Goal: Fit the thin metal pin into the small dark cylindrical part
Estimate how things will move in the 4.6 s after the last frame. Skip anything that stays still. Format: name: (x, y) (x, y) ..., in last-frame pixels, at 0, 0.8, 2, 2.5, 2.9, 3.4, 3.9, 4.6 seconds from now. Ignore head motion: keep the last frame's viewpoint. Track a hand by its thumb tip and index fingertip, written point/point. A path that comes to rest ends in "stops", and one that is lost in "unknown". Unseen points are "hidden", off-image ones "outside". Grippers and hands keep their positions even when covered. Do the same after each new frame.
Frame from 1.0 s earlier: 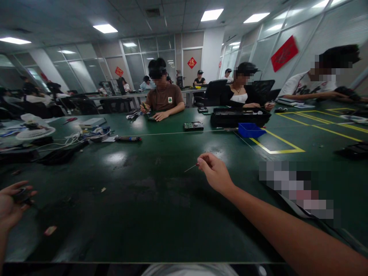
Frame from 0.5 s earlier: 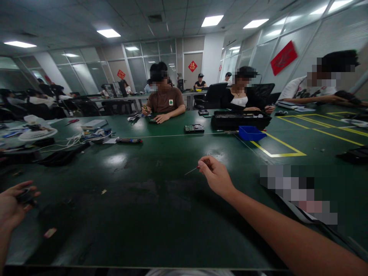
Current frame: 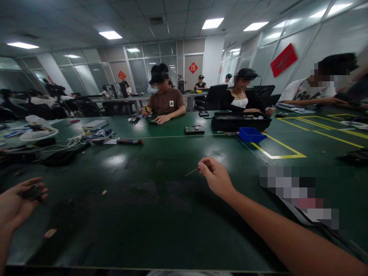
small dark cylindrical part: hidden (129, 166) (177, 170) stops
right hand: (200, 163)/(198, 166) (198, 165)/(195, 165) (202, 163)/(198, 161) (201, 161)/(198, 161) (198, 165)/(209, 179) (196, 168)/(198, 171) (199, 165)/(195, 166) (199, 164)/(196, 165)

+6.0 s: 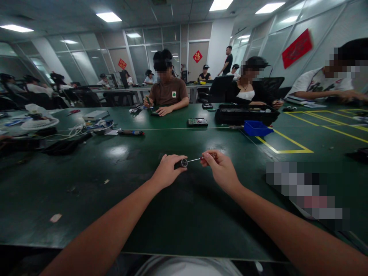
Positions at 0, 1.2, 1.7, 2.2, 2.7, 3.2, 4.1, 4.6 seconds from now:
thin metal pin with red handle: (197, 159) (198, 159) (198, 159) (197, 160) (197, 159) (198, 158) (204, 156) (203, 150)
left hand: (185, 168)/(188, 159) (185, 167)/(188, 157) (184, 167)/(189, 158) (183, 167)/(188, 157) (183, 167)/(188, 157) (185, 168)/(188, 158) (185, 168)/(188, 159) (194, 173)/(192, 164)
right hand: (204, 153)/(202, 156) (207, 151)/(206, 154) (205, 152)/(202, 156) (204, 153)/(202, 155) (204, 153)/(202, 155) (205, 152)/(203, 155) (211, 150)/(209, 153) (212, 148)/(209, 147)

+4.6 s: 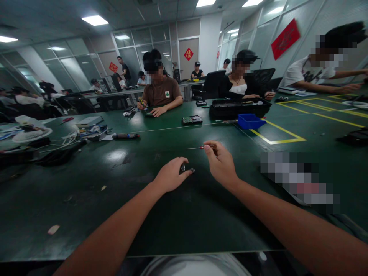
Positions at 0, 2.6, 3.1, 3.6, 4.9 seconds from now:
small dark cylindrical part: (183, 168) hidden hidden (33, 194) (173, 162)
thin metal pin with red handle: (197, 148) (194, 152) (194, 153) (194, 154) (196, 161)
right hand: (205, 145)/(202, 144) (202, 148)/(199, 149) (202, 148)/(199, 149) (201, 149)/(198, 150) (201, 150)/(199, 154)

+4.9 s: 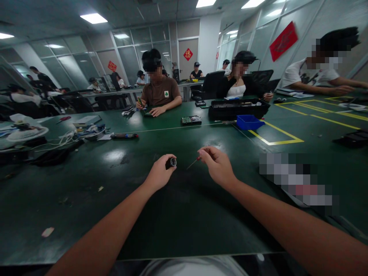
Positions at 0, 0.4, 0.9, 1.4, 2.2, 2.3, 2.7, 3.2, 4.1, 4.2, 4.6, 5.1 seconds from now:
right hand: (200, 151)/(198, 155) (198, 152)/(195, 151) (197, 151)/(198, 158) (194, 156)/(196, 159) (198, 151)/(196, 153) (200, 148)/(197, 153) (200, 148)/(198, 152) (195, 155)/(193, 155) (201, 152)/(198, 153) stops

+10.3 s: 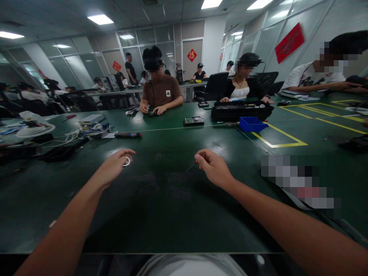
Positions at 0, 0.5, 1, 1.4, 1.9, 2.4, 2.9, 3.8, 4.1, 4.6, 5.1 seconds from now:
small dark cylindrical part: (127, 160) (183, 167) (176, 163) (176, 161) (176, 162) stops
thin metal pin with red handle: (192, 166) (192, 162) (191, 159) stops
left hand: (130, 159)/(135, 155) (184, 174)/(188, 159) (179, 168)/(181, 158) (180, 165)/(182, 157) (180, 166)/(182, 157) (180, 167)/(182, 157) (182, 169)/(183, 159) stops
right hand: (196, 156)/(195, 159) (197, 156)/(195, 156) (198, 157)/(196, 154) (198, 156)/(195, 155) (197, 156)/(195, 157) (195, 157)/(198, 161) (197, 155)/(193, 158) (204, 147)/(201, 155) (202, 149)/(201, 153) (200, 151)/(198, 153) (197, 157)/(195, 158)

